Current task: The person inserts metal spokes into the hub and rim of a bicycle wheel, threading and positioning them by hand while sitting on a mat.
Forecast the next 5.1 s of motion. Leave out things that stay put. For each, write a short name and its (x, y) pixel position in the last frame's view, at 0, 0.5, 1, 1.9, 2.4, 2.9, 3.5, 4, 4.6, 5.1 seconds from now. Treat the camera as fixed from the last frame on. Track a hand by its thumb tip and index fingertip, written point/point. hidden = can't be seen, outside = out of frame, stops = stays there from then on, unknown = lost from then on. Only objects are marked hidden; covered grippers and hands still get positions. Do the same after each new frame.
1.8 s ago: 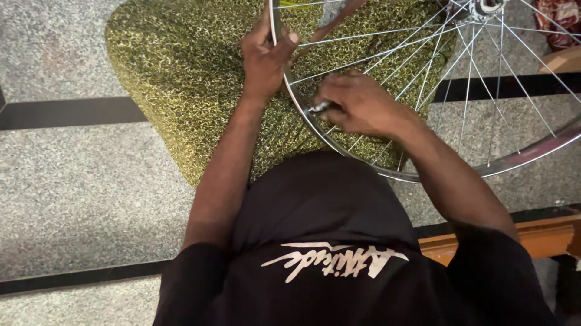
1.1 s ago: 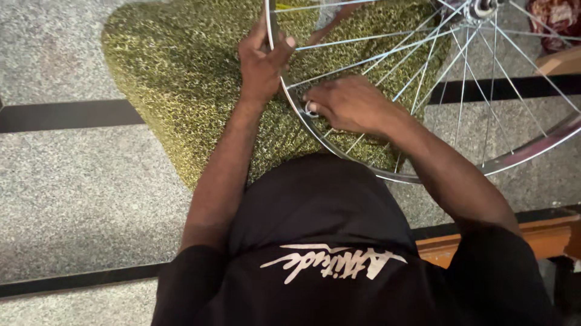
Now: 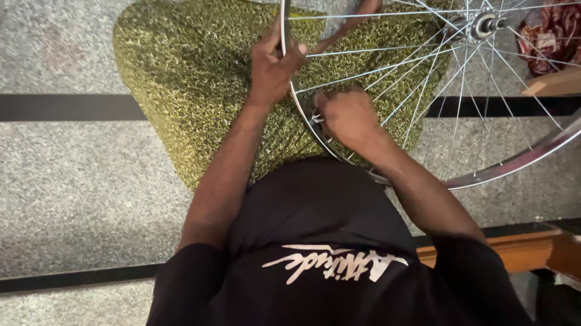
small ring-shaped metal spoke wrench: (318, 119) (319, 118) (331, 127) (322, 114) (323, 116) (326, 114) (326, 125) (324, 123) (323, 120) (319, 121)
left hand: (306, 44)/(287, 4) (304, 48)/(284, 5) (305, 34)/(300, 19) (310, 47)/(291, 8) (309, 44)/(283, 1) (313, 46)/(289, 1) (319, 52)/(304, 9) (321, 49)/outside (321, 49)/outside (317, 52)/(303, 14)
right hand: (331, 113)/(326, 104) (327, 124)/(318, 110) (344, 141)/(333, 117) (329, 122)/(331, 107) (331, 128)/(327, 120) (335, 129)/(328, 121) (341, 124)/(330, 107) (338, 127)/(328, 103) (331, 123)/(329, 112) (329, 119)/(326, 110)

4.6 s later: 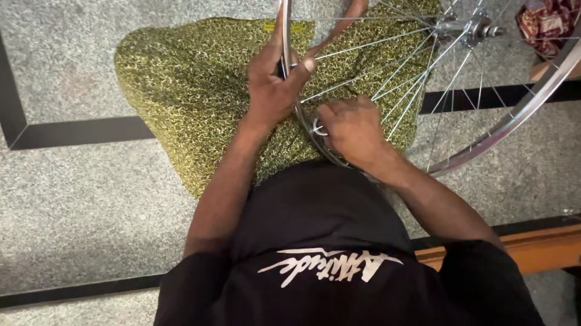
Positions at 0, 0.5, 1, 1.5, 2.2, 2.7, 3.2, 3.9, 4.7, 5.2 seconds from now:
small ring-shaped metal spoke wrench: (320, 127) (316, 128) (335, 83) (314, 113) (314, 119) (314, 121) (313, 118) hidden hidden hidden
left hand: (311, 59)/(283, 11) (308, 62)/(292, 27) (300, 64)/(273, 22) (302, 51)/(281, 6) (296, 61)/(287, 37) (300, 59)/(284, 26) (299, 62)/(287, 28) (299, 59)/(282, 23) (306, 66)/(276, 22) (299, 62)/(277, 24)
right hand: (329, 129)/(326, 118) (327, 125)/(323, 117) (346, 95)/(346, 90) (316, 123)/(319, 108) (320, 123)/(326, 112) (329, 122)/(319, 107) (319, 131)/(325, 125) (314, 115)/(317, 118) (313, 109)/(313, 100) (315, 116)/(317, 108)

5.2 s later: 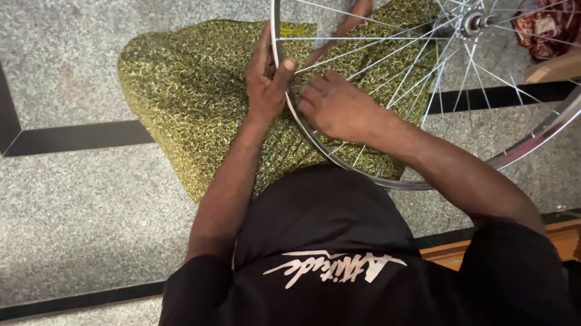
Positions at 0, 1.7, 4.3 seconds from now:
silver spoked bicycle wheel: (463, 25) (439, 39) (372, 53)
left hand: (292, 60)/(269, 23) outside outside
right hand: (310, 114)/(312, 105) (309, 139)/(300, 132) (272, 150)/(263, 141)

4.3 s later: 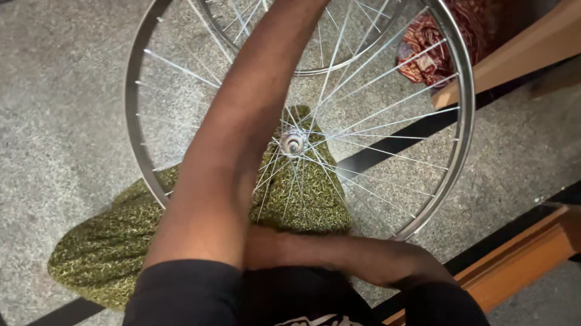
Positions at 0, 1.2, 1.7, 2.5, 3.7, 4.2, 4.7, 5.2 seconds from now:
silver spoked bicycle wheel: (293, 142) (335, 116) (333, 99) (325, 102) (305, 128) (297, 147) (307, 133) (302, 154)
small ring-shaped metal spoke wrench: hidden hidden hidden (203, 223) hidden (205, 229) (227, 215) (255, 223)
left hand: (220, 33)/(216, 38) (113, 136)/(128, 136) (261, 204)/(257, 197) (275, 202)/(277, 197) (222, 215)/(219, 214) (203, 242)/(206, 232) (185, 191)/(155, 175) (214, 185)/(178, 171)
right hand: (237, 261)/(229, 253) (257, 248)/(255, 241) (236, 218)/(239, 218) (244, 218)/(240, 212) (231, 209)/(229, 202) (219, 228)/(212, 221) (228, 219)/(226, 213) (258, 215)/(253, 219)

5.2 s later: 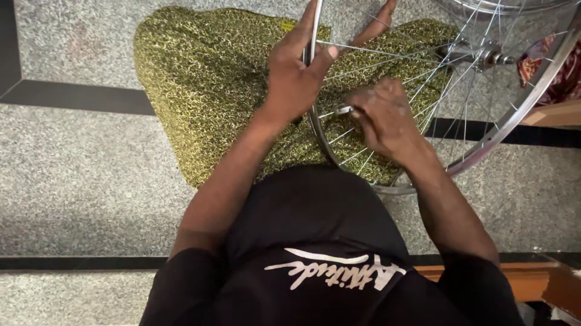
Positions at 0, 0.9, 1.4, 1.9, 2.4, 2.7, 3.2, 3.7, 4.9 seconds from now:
silver spoked bicycle wheel: (474, 57) (479, 47) (475, 46) (475, 48) (479, 51) (479, 49) (480, 43) (478, 43) (476, 46)
small ring-shaped metal spoke wrench: (344, 110) (326, 117) (325, 120) (326, 121) (317, 110) (316, 122) (318, 118) (316, 119) (319, 127)
left hand: (334, 43)/outside (321, 54)/(301, 11) (319, 57)/(301, 15) (318, 61)/(299, 22) (315, 48)/(296, 0) (316, 51)/(302, 3) (307, 54)/(300, 37) (306, 54)/(298, 53) (309, 50)/(283, 1)
right hand: (353, 104)/(348, 105) (338, 123)/(334, 115) (330, 130)/(329, 117) (330, 134)/(333, 126) (320, 112)/(316, 106) (326, 120)/(321, 107) (327, 126)/(324, 115) (325, 123)/(323, 116) (327, 133)/(325, 122)

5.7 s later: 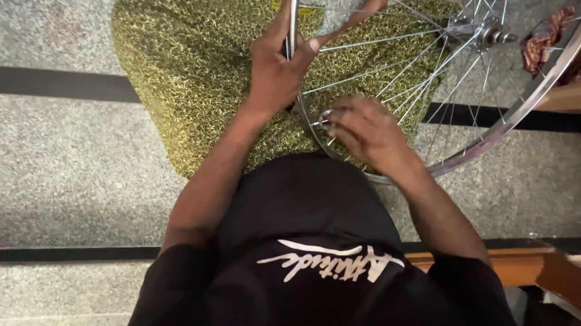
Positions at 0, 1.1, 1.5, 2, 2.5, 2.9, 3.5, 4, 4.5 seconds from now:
silver spoked bicycle wheel: (474, 35) (479, 37) (487, 33) (477, 34) (483, 34) (482, 34) (478, 38) (485, 27) (484, 33)
small ring-shaped metal spoke wrench: (326, 120) (328, 126) (327, 125) (333, 127) (330, 126) (330, 125) (317, 104) (326, 114) (321, 118)
left hand: (314, 40)/outside (323, 48)/outside (322, 49)/outside (324, 53)/(299, 1) (324, 51)/outside (319, 52)/outside (315, 29)/outside (308, 45)/outside (310, 48)/(290, 2)
right hand: (335, 129)/(332, 118) (335, 129)/(330, 111) (338, 128)/(331, 114) (343, 137)/(338, 125) (337, 137)/(334, 115) (335, 133)/(332, 116) (323, 107)/(320, 103) (323, 130)/(325, 109) (329, 115)/(324, 102)

